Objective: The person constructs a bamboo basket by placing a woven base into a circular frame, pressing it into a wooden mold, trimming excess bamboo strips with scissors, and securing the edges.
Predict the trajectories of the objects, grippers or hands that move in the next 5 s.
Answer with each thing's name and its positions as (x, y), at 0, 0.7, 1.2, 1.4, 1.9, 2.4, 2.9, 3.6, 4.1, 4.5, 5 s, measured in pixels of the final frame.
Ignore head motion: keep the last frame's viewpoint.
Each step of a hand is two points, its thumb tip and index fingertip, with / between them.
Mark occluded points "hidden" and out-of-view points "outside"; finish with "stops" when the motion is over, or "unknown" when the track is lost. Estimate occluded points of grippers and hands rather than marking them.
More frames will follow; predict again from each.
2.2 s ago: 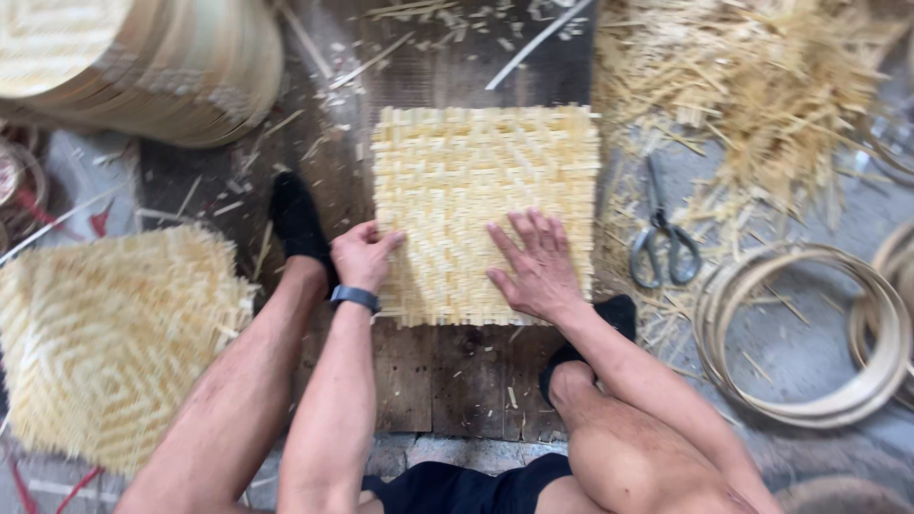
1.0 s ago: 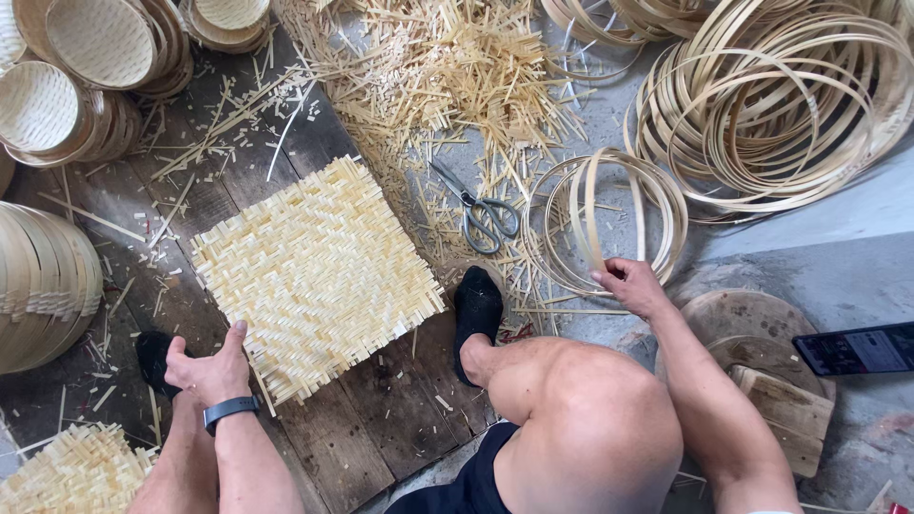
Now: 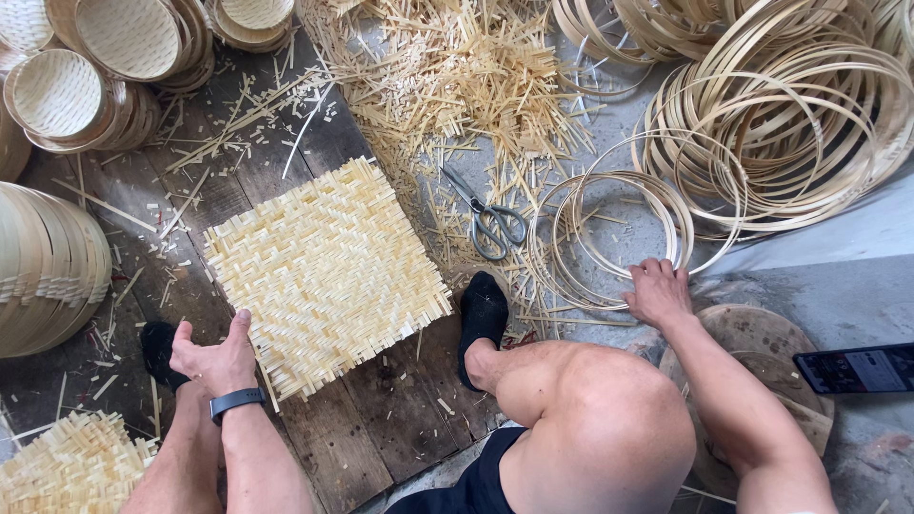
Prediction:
thin bamboo hoop: (688, 203) (657, 212) (427, 162) (387, 218) (383, 289) (375, 267) (323, 221) (294, 220) (338, 267) (389, 303) (418, 351)
left hand: (245, 316)/(186, 326) (242, 321)/(187, 335) (274, 223)/(308, 200) (250, 247)/(282, 237) (247, 273)/(276, 305) (240, 277)/(268, 305) (202, 292)/(229, 288) (190, 309)/(229, 310) (225, 282)/(271, 281) (260, 281)/(316, 289) (251, 267)/(311, 318)
right hand: (627, 295)/(635, 270) (636, 272)/(640, 267) (565, 76)/(543, 114) (444, 122)/(447, 98) (339, 203)/(394, 209) (401, 158)/(426, 191) (431, 172)/(419, 146) (413, 200)/(404, 172) (367, 199)/(386, 137) (302, 310)/(300, 286) (313, 310)/(310, 302)

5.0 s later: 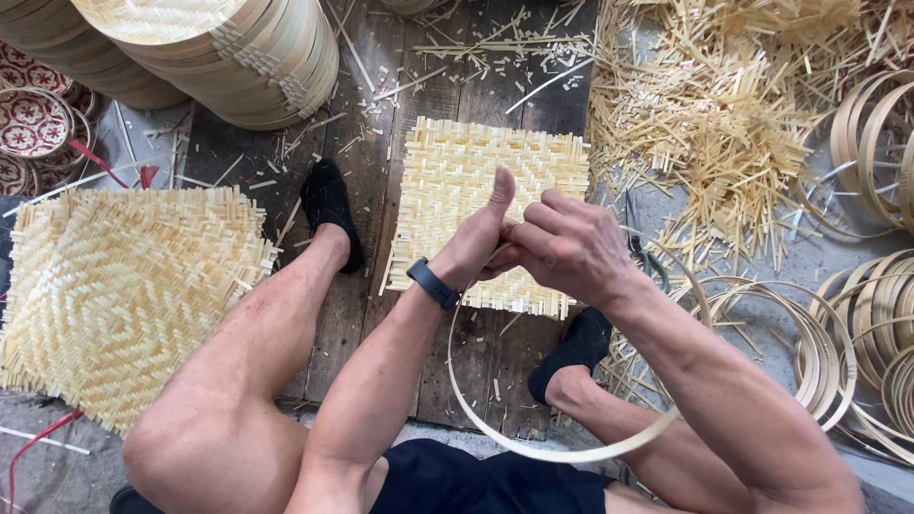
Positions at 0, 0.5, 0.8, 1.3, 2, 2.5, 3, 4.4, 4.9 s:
thin bamboo hoop: (578, 340) (548, 247) (535, 210) (524, 235) (483, 136) (522, 198) (493, 203) (476, 218) (478, 219)
left hand: (493, 177)/(495, 249) (449, 177)/(471, 201) (416, 168)/(439, 188) (412, 168)/(418, 199) (367, 180)/(392, 210) (399, 182)/(416, 204) (384, 188)/(397, 194) (402, 221)/(395, 215) (404, 220)/(396, 216)
right hand: (510, 245)/(516, 237) (601, 168)/(602, 164) (658, 159)/(625, 164) (641, 172)/(604, 183) (604, 204)/(570, 239) (657, 176)/(623, 198) (590, 200)/(590, 197) (552, 217)/(558, 212) (553, 220)/(560, 216)

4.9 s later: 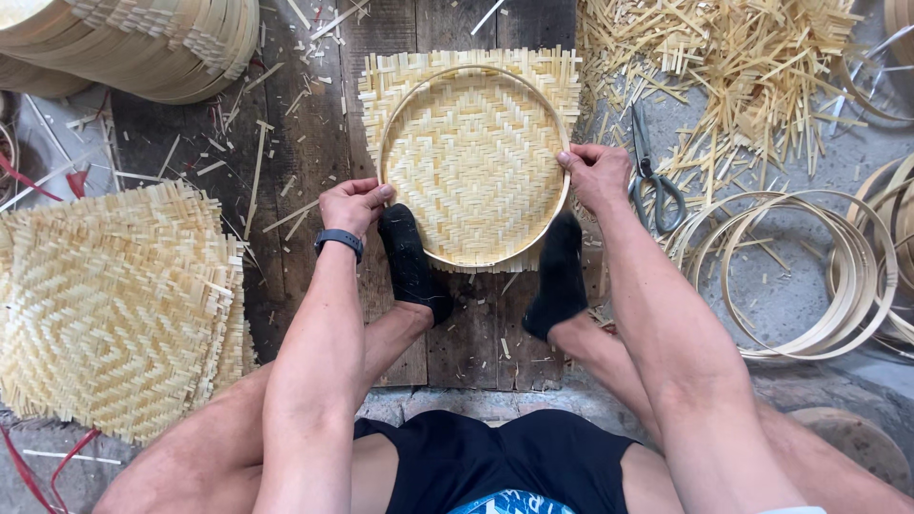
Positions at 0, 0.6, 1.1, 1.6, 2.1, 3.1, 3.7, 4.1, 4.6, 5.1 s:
woven bamboo mat: (471, 160) (476, 150) (476, 144) (480, 146) (482, 149) (474, 133) (468, 239) (468, 239) (468, 180) (501, 161)
thin bamboo hoop: (474, 166) (471, 116) (478, 33) (479, 49) (488, 92) (475, 110) (468, 243) (468, 243) (468, 182) (505, 151)
left hand: (388, 188)/(379, 184) (460, 93)/(454, 70) (476, 75)/(472, 78) (473, 79)/(464, 96) (467, 81)/(460, 100) (407, 119)/(409, 138) (356, 195)/(364, 212) (343, 185)/(359, 207) (363, 169)/(380, 182) (309, 109)/(355, 84)
right hand: (562, 156)/(571, 148) (441, 265)/(443, 205) (472, 136)/(478, 107) (523, 72)/(526, 85) (534, 87)/(523, 120) (520, 91)/(524, 104) (602, 156)/(596, 165) (685, 169)/(693, 170) (538, 189)/(545, 186) (637, 137)/(580, 126)

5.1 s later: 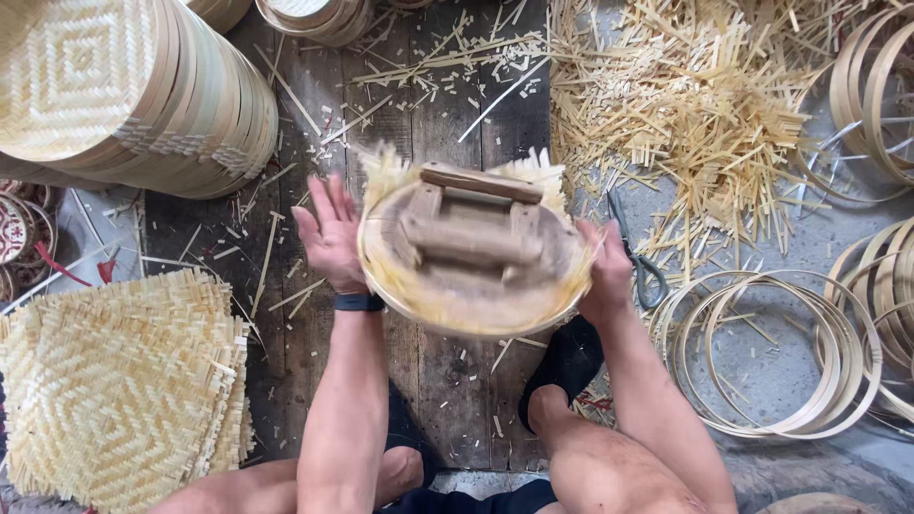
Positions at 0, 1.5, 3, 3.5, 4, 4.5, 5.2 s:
woven bamboo mat: (471, 264) (500, 262) (498, 251) (493, 251) stops
thin bamboo hoop: (474, 257) (501, 262) (499, 251) (494, 249) (486, 254) (487, 253) (493, 251)
round wooden mold with handle: (471, 243) (492, 263) (484, 254) (480, 253) (473, 259) (474, 258) (479, 256)
metal scissors: (631, 257) (630, 267) (566, 237) (570, 237) (553, 237) (553, 234) (570, 240)
left hand: (316, 210)/(356, 189) (534, 239)/(460, 213) (520, 289)/(520, 223) (507, 296)/(517, 236) (532, 272)/(482, 233) (527, 286)/(489, 235) (508, 315)/(502, 251)
right hand: (606, 230)/(558, 216) (619, 309)/(633, 297) (581, 250)/(595, 251) (582, 253)/(596, 255) (575, 255)/(588, 237) (585, 244)/(589, 234) (591, 255)/(603, 244)

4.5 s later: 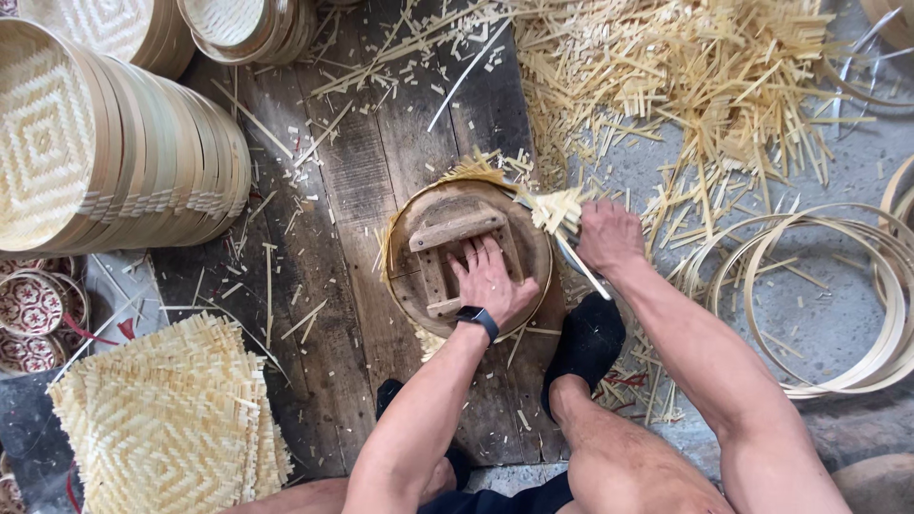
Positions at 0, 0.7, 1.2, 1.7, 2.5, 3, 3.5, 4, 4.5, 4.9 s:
metal scissors: (557, 220) (579, 222) (583, 213) (569, 213) (542, 200) (552, 218) (543, 216) (571, 213) (563, 211) (562, 213)
left hand: (530, 284)/(483, 234) (512, 317)/(498, 249) (491, 328)/(499, 260) (513, 269)/(456, 226) (514, 288)/(485, 220) (500, 309)/(500, 238) (522, 261)/(457, 231) (523, 279)/(470, 231) (527, 294)/(487, 234) (519, 308)/(492, 240)
right hand: (594, 226)/(598, 213) (605, 237)/(618, 222) (593, 238)/(628, 217) (591, 226)/(609, 215) (570, 219)/(588, 209) (573, 230)/(594, 213) (566, 240)/(587, 215) (605, 240)/(612, 213) (576, 233)/(603, 215) (600, 210)/(598, 204)

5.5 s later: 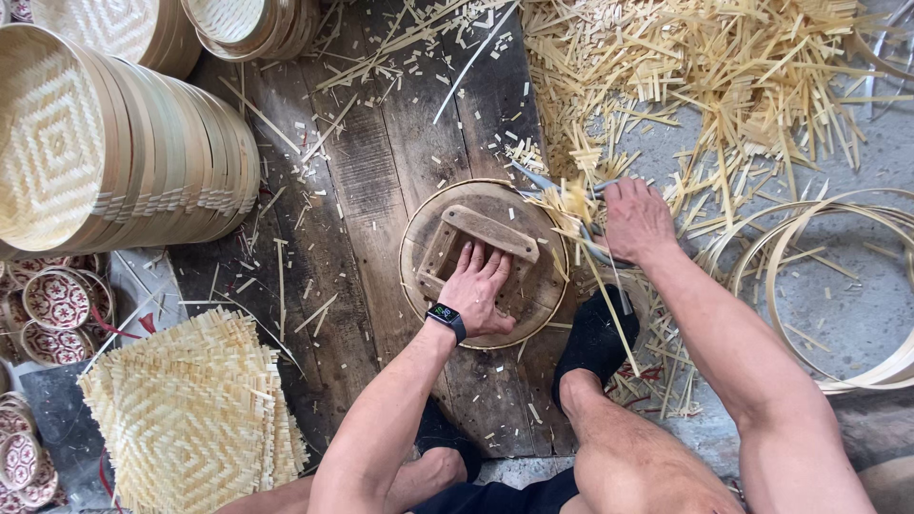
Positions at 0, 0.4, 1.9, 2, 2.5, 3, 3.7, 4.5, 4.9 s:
woven bamboo mat: (484, 263) hidden hidden hidden hidden hidden hidden (440, 226) (312, 250)
thin bamboo hoop: (484, 263) (482, 268) (488, 273) (488, 274) (477, 272) (480, 270) (479, 235) (444, 230) (312, 250)
round wooden mold with handle: (483, 263) (480, 268) (488, 274) (488, 274) (474, 273) (477, 270) (477, 234) (462, 260) (547, 283)
metal scissors: (583, 204) (578, 213) (655, 200) (655, 200) (655, 200) (655, 200) (655, 200) (655, 200) hidden
left hand: (510, 326)/(505, 249) (489, 335)/(506, 263) (519, 189)/(507, 191) (514, 181)/(503, 190) (412, 226)/(409, 226) (404, 278)/(403, 276) (470, 318)/(466, 319) (428, 319)/(399, 280) (249, 324)/(256, 273)
right hand: (611, 210)/(614, 193) (619, 217)/(624, 224) (560, 265)/(566, 267) (560, 266)/(568, 267) (550, 272)/(563, 270) (553, 269)/(564, 267) (555, 268)/(561, 270) (486, 228)/(471, 227) (542, 262)/(509, 229)

